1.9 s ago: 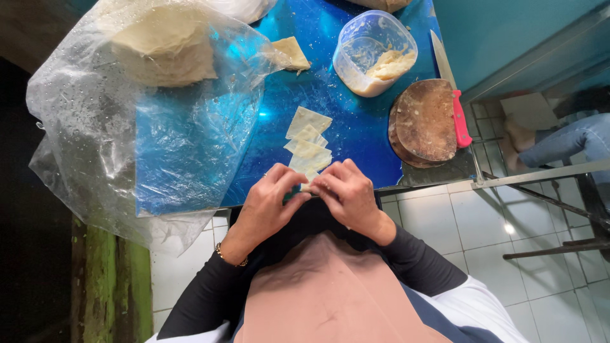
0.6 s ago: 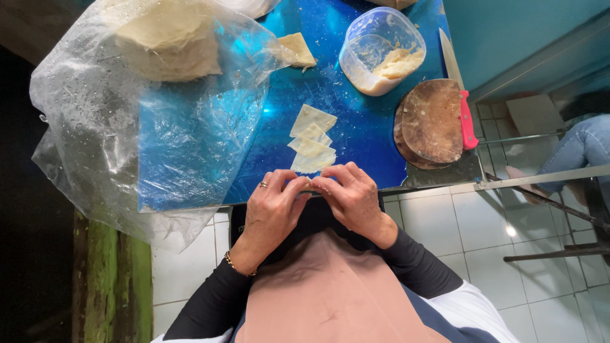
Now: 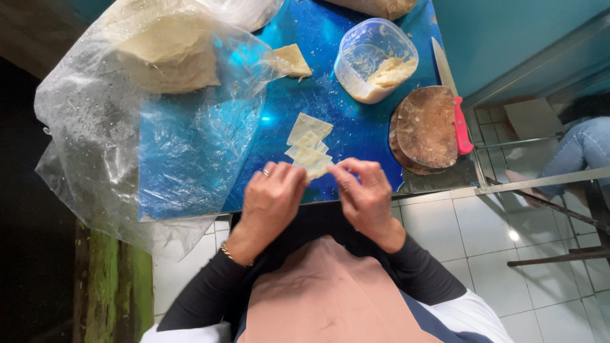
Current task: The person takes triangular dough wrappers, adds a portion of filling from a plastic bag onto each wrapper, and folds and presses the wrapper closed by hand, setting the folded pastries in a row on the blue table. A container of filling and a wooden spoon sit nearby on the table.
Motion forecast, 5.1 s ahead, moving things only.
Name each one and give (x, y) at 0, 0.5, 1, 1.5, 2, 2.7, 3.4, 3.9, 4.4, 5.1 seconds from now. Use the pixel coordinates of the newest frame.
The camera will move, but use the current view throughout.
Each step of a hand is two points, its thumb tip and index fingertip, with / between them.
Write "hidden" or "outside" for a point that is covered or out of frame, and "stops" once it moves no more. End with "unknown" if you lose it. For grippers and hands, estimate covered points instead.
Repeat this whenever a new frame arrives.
small pale spoon: hidden hidden hidden outside (354, 109) (331, 152) (336, 149) (409, 13) outside hidden
right hand: (343, 179)/(332, 162) outside outside outside (385, 92)/(378, 97) (348, 137)/(346, 138) (359, 132)/(355, 133) (446, 1)/(440, 7) outside (329, 163)/(332, 158)

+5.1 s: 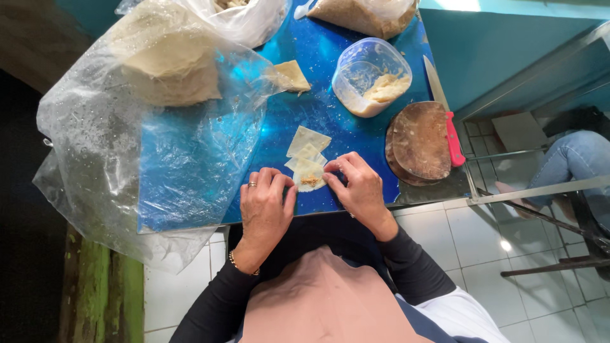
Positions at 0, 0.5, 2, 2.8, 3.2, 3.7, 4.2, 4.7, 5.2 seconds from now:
thin pale dough wrapper: (310, 178) (311, 179) (308, 191) (307, 186) (308, 188) (308, 191) (307, 188) (307, 180) hidden
left hand: (295, 189)/(289, 186) (303, 189)/(297, 182) (301, 194)/(299, 189) (307, 202)/(305, 197) (307, 196)/(302, 195) (303, 200)/(300, 199) (303, 200)/(305, 192) (304, 189)/(302, 180) unknown
right hand: (325, 175)/(328, 170) (320, 175)/(324, 159) (311, 200)/(316, 191) (310, 195)/(311, 190) (313, 199)/(313, 192) (317, 199)/(317, 195) (313, 195)/(314, 188) (317, 190)/(308, 170) (400, 89)/(399, 76)

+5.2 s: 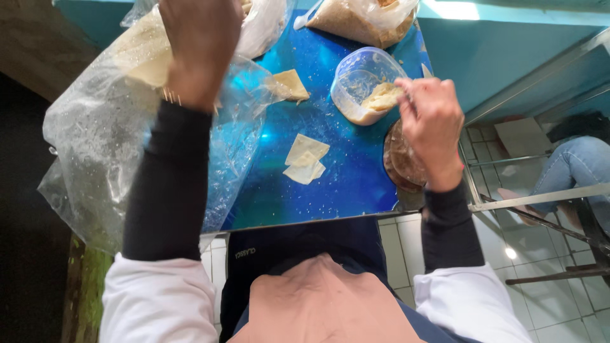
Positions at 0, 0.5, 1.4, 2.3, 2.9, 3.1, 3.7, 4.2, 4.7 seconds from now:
clear plastic tub of paste: (368, 86) (365, 90) (371, 85) (369, 99) (395, 77) stops
small pale spoon: hidden hidden hidden hidden hidden hidden hidden outside (327, 156)
right hand: (399, 98)/(397, 85) (372, 127)/(370, 118) (335, 140)/(314, 132) (370, 147)/(377, 125) (386, 97)/(392, 94) (393, 94)/(391, 87) outside/(390, 4) (442, 1)/(434, 13) (357, 148)/(355, 149)

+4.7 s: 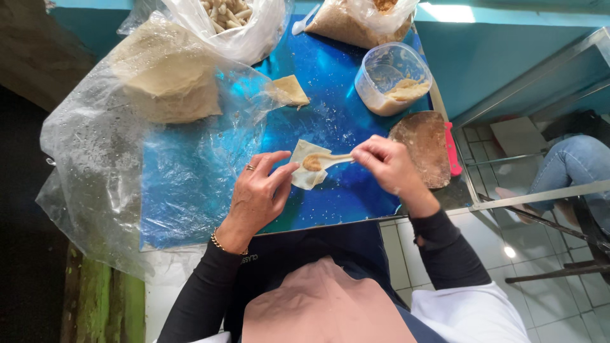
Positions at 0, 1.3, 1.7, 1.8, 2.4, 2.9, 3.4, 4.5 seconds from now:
small pale spoon: (327, 160) (397, 15) hidden hidden hidden hidden hidden hidden
left hand: (288, 180)/(296, 165) (288, 184)/(284, 182) (293, 186)/(288, 186) (293, 185)/(288, 186) (305, 178)/(310, 170) (304, 178)/(310, 170) (304, 176)/(312, 164) (293, 179)/(291, 173)
right hand: (356, 152)/(355, 153) (433, 29)/(423, 38) (400, 21)/(401, 12) (369, 87)/(368, 84) (325, 172)/(329, 170) (331, 178)/(335, 176) (335, 176)/(339, 173) (322, 169)/(325, 168)

